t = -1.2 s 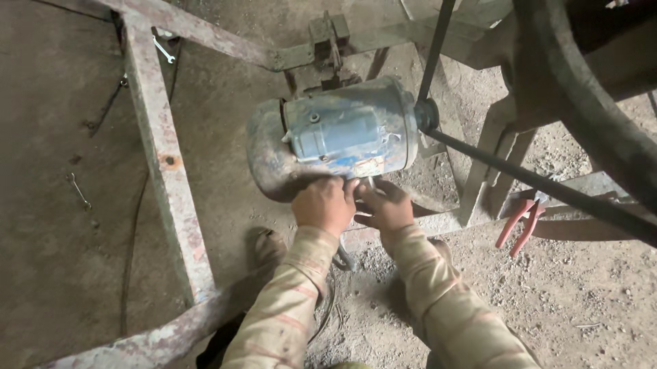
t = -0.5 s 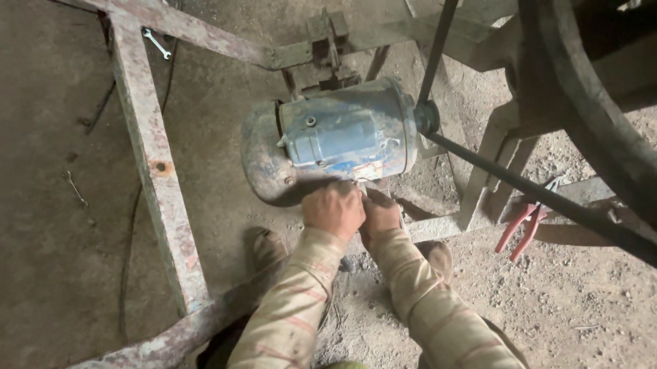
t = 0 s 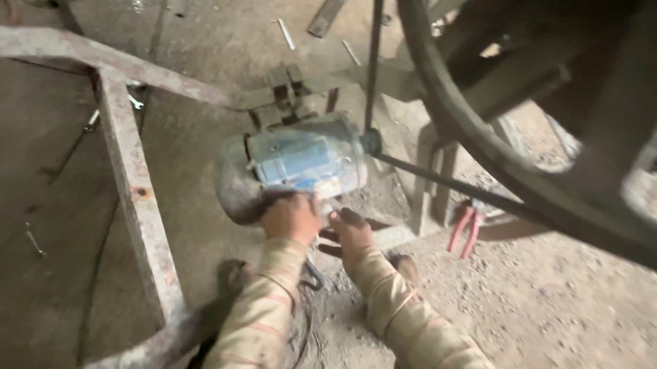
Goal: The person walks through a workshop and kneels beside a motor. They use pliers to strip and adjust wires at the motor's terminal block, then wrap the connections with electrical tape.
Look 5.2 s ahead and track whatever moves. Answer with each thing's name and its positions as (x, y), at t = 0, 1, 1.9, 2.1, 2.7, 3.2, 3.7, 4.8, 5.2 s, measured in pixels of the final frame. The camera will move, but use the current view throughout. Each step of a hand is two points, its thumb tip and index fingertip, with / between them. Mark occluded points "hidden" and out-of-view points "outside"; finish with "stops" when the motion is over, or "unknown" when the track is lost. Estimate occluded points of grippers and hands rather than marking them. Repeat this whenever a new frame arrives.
grey electrical cable: (313, 272) (332, 307) (343, 270) (339, 272) (339, 275) (330, 270) (302, 262) (308, 271) (305, 271)
left hand: (315, 196)/(307, 209) (218, 347)/(223, 332) (285, 196)/(291, 187) (281, 196)/(279, 190) (279, 189)/(263, 189) (257, 217)/(251, 219) (271, 210)/(265, 189) (287, 204)/(283, 186) (298, 202)/(295, 195)
right hand: (325, 217)/(329, 200) (388, 344)/(382, 321) (343, 311)/(342, 304) (342, 310)/(339, 308) (331, 311)/(329, 311) (324, 316)/(323, 306) (315, 296)/(312, 276) (314, 297)/(314, 270) (308, 298)/(306, 273)

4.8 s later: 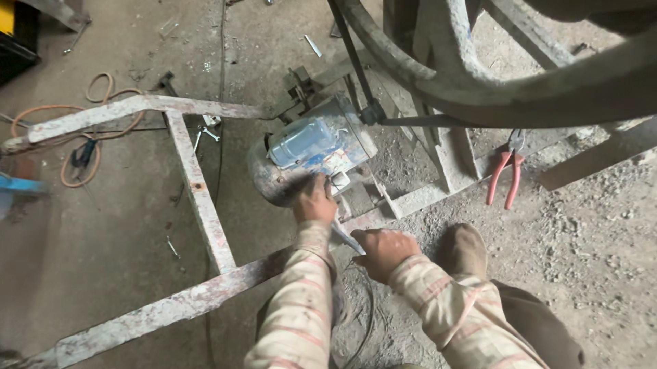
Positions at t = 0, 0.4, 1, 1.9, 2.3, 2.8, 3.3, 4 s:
grey electrical cable: (347, 238) (341, 236) (334, 232) (336, 239) (343, 251) (331, 232) (337, 233) hidden
left hand: (328, 186)/(323, 171) (335, 181)/(331, 175) (337, 183)/(330, 176) (330, 175)/(330, 166) (345, 188)/(343, 182) (329, 174)/(322, 177) (340, 177)/(329, 185) (339, 179)/(332, 179)
right hand: (355, 260)/(354, 237) (351, 261)/(348, 241) (349, 268)/(345, 245) (352, 263)/(351, 237) (350, 267)/(345, 242) (350, 265)/(344, 241) (351, 267)/(344, 244) (370, 260)/(366, 252)

